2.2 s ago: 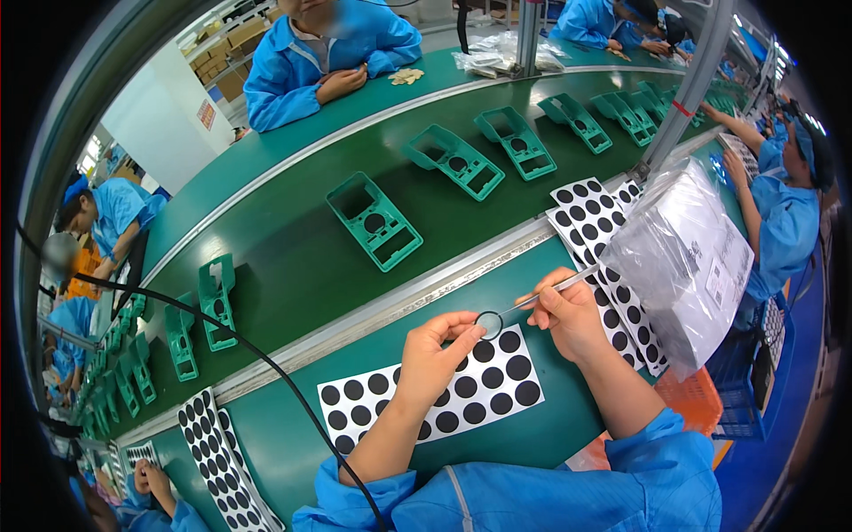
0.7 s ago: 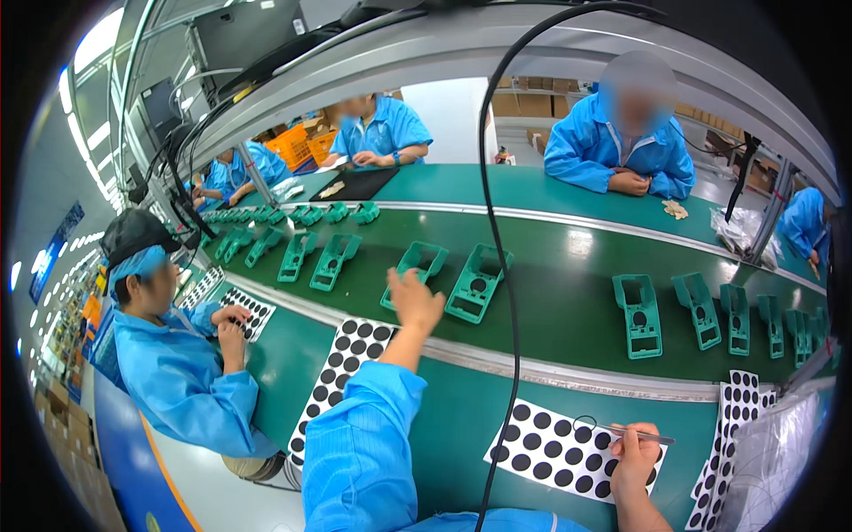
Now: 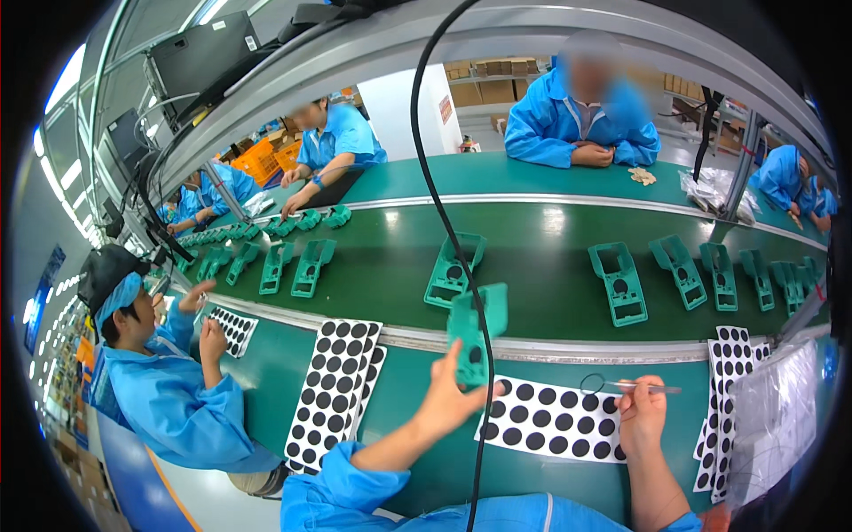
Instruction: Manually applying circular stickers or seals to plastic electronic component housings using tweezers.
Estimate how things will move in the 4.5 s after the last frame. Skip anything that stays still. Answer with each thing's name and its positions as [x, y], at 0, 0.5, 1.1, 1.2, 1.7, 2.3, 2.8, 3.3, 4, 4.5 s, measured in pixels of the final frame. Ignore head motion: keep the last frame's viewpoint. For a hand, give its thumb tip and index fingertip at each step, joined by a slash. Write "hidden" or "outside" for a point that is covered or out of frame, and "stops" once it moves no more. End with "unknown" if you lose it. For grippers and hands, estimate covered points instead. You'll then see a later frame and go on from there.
metal tweezers: [643, 387] [621, 414] [598, 426] [597, 426] [595, 426] [600, 426] [594, 428] stops
green plastic housing: [475, 334] [535, 405] stops
black ring seal: [592, 383] [556, 412] [536, 418] stops
left hand: [495, 389]/[454, 340] [521, 475]/[515, 412] [512, 449]/[517, 407] stops
right hand: [641, 382]/[639, 382] [612, 413]/[610, 409] [585, 424]/[582, 422] [584, 424]/[582, 422] [582, 423]/[579, 421] [589, 424]/[587, 420] [582, 426]/[578, 422] [578, 425]/[576, 421] [573, 424]/[571, 419] [571, 424]/[571, 418]

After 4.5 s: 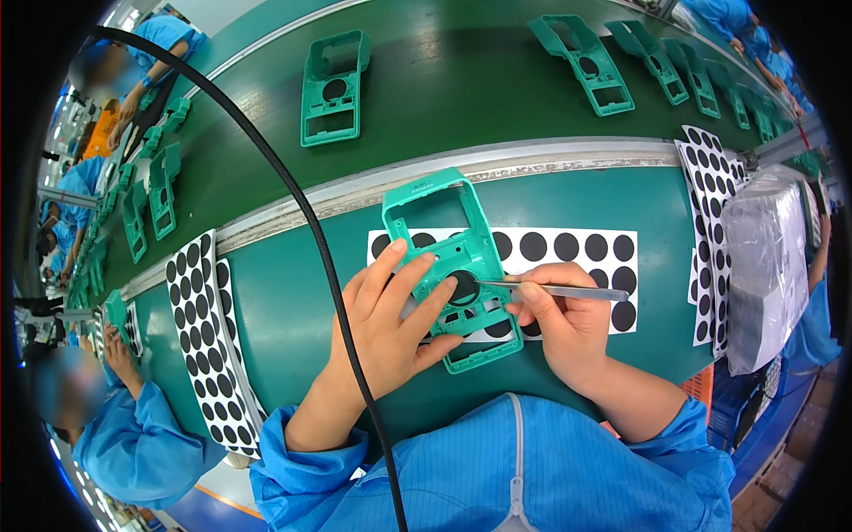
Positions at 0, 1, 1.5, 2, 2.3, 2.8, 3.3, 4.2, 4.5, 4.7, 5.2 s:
metal tweezers: [556, 290] [552, 298] [546, 311] [551, 330] [546, 330] [535, 341] [541, 340] [525, 339] [517, 336] [515, 338] [504, 344]
left hand: [447, 339]/[448, 288] [453, 339]/[461, 285] [458, 339]/[465, 284] [452, 337]/[466, 283] [454, 336]/[469, 284] [459, 335]/[472, 287] [457, 338]/[451, 303] [452, 333]/[436, 297] [452, 332]/[435, 290] stops
right hand: [526, 290]/[522, 280] [514, 297]/[517, 282] [509, 305]/[516, 290] [508, 318]/[517, 309] [508, 317]/[515, 310] [505, 324]/[506, 317] [500, 333]/[506, 319] [489, 336]/[488, 325] [483, 336]/[485, 324] [483, 334]/[486, 324] [481, 335]/[479, 327]

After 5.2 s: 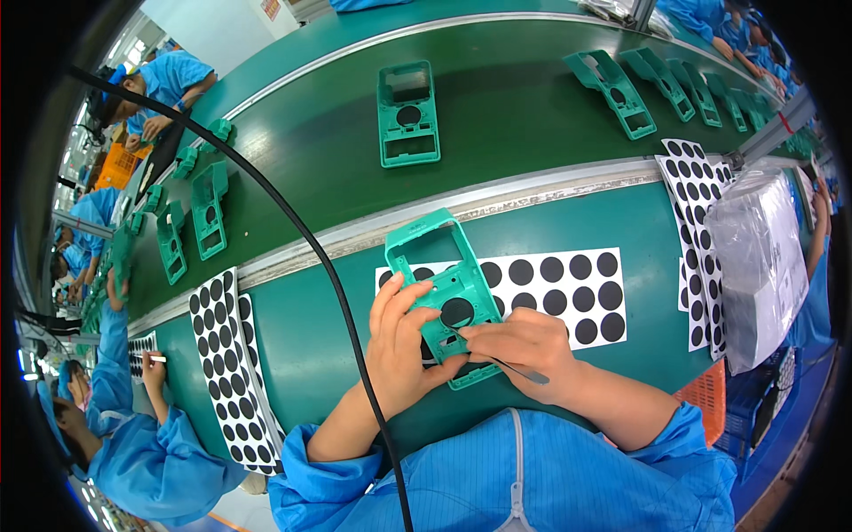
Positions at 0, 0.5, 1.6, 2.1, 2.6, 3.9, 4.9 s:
metal tweezers: [502, 360] [512, 359] [527, 358] [542, 350] [661, 254] [653, 293] [656, 298]
green plastic housing: [445, 299] [446, 311] [397, 331] [302, 157] [399, 110] stops
black ring seal: [457, 313] [455, 313] [434, 310] [319, 160] [374, 123] stops
left hand: [452, 353]/[436, 312] [451, 345]/[413, 293] [439, 338]/[396, 277] [316, 181]/[289, 172] [517, 341]/[520, 288] [588, 352]/[597, 307] [580, 344]/[581, 296]
right hand: [481, 354]/[478, 347] [496, 348]/[489, 340] [496, 350]/[500, 342] [514, 345]/[522, 337] [655, 245]/[652, 237] [631, 292]/[632, 291] [640, 301]/[642, 300]

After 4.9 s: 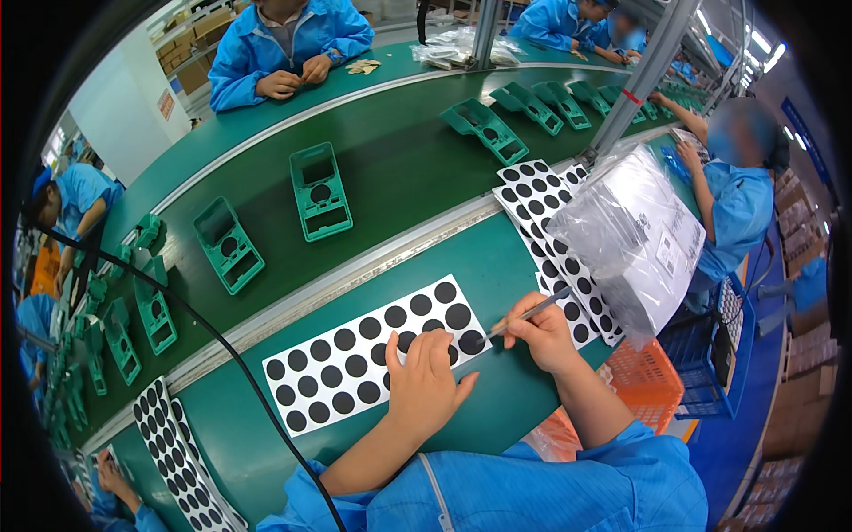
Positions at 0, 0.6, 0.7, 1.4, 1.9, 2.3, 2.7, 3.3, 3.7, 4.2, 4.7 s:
metal tweezers: [527, 314] [540, 294] [525, 293] [402, 302] [406, 303] [403, 306] [407, 305] [438, 298] [436, 288] [442, 283] [444, 277]
black ring seal: [471, 342] [492, 322] [472, 318] [345, 346] [345, 347] [342, 349] [343, 351] [370, 338] [383, 316] [392, 298] [394, 291]
left hand: [470, 377]/[450, 336] [423, 361]/[396, 328] [464, 414]/[464, 394] [469, 439]/[491, 410] [467, 442]/[491, 413] [465, 439]/[494, 412] [460, 442]/[492, 412] [511, 439]/[519, 409] [517, 443]/[520, 425] [473, 423]/[482, 409] [157, 331]/[132, 333]
right hand: [512, 322]/[515, 320] [542, 293]/[541, 291] [515, 294]/[518, 294] [385, 307]/[384, 308] [383, 314]/[382, 315] [383, 315]/[381, 314] [384, 314]/[383, 315] [420, 308]/[424, 302] [437, 281]/[435, 280] [442, 271]/[438, 275] [443, 266]/[440, 269]

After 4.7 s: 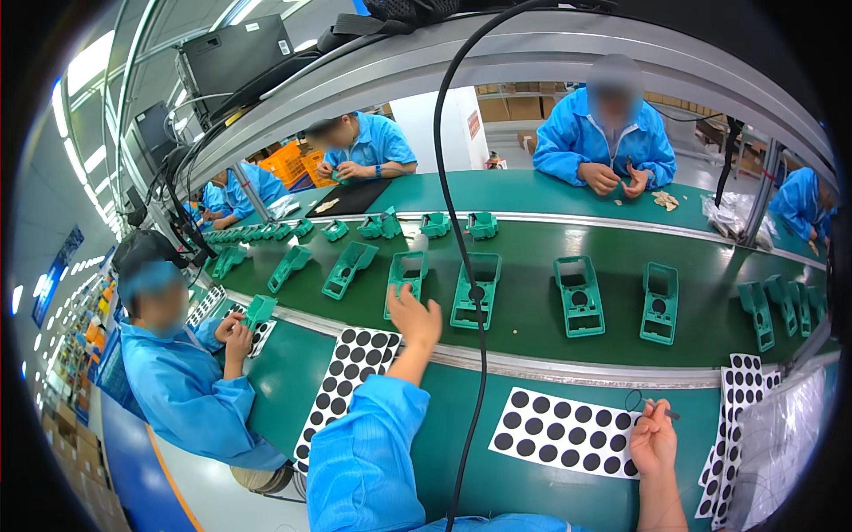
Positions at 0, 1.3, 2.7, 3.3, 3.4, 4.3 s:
metal tweezers: [660, 411] [639, 439] [618, 441] stops
green plastic housing: [406, 282] [569, 427] stops
black ring seal: [634, 400] [582, 436] [561, 436] stops
left hand: [429, 301]/[406, 285] [532, 497]/[536, 436] [533, 463]/[543, 428] [536, 461]/[542, 430] [536, 461]/[542, 430] [535, 462]/[554, 433]
right hand: [665, 403]/[662, 404] [630, 439]/[633, 435] [604, 440]/[607, 437] [601, 438]/[604, 434] stops

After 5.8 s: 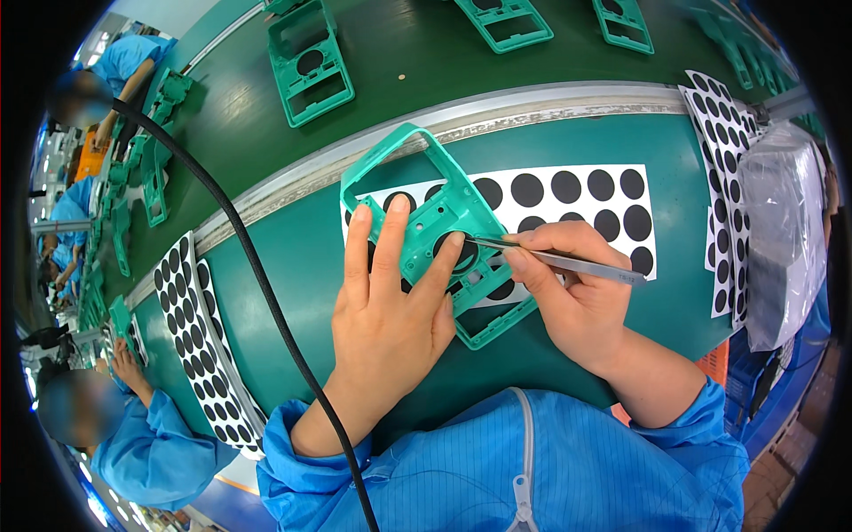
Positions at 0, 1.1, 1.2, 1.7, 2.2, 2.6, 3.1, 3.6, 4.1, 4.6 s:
metal tweezers: [559, 259] [557, 295] [557, 294] [555, 280] [555, 274] [555, 272] [533, 288] [523, 296] [561, 286] [594, 270]
green plastic housing: [439, 237] [440, 235] [441, 236] [441, 233] [443, 235] [444, 234] [439, 235] [436, 235] [436, 236] [283, 72]
black ring seal: [455, 251] [457, 251] [457, 251] [457, 250] [459, 251] [460, 250] [457, 251] [454, 251] [440, 249] [281, 76]
left hand: [430, 291]/[456, 244] [440, 295]/[451, 261] [441, 296]/[449, 265] [445, 297]/[447, 273] [442, 297]/[456, 272] [444, 297]/[455, 268] [442, 290]/[401, 221] [443, 294]/[394, 222] [405, 277]/[337, 208] [279, 104]/[239, 89]
right hand: [514, 258]/[520, 246] [515, 282]/[515, 276] [514, 285]/[515, 278] [512, 277]/[513, 270] [512, 277]/[513, 269] [515, 276]/[513, 270] [498, 290]/[498, 279] [488, 295]/[486, 283] [506, 284]/[511, 268] [550, 268]/[567, 257]

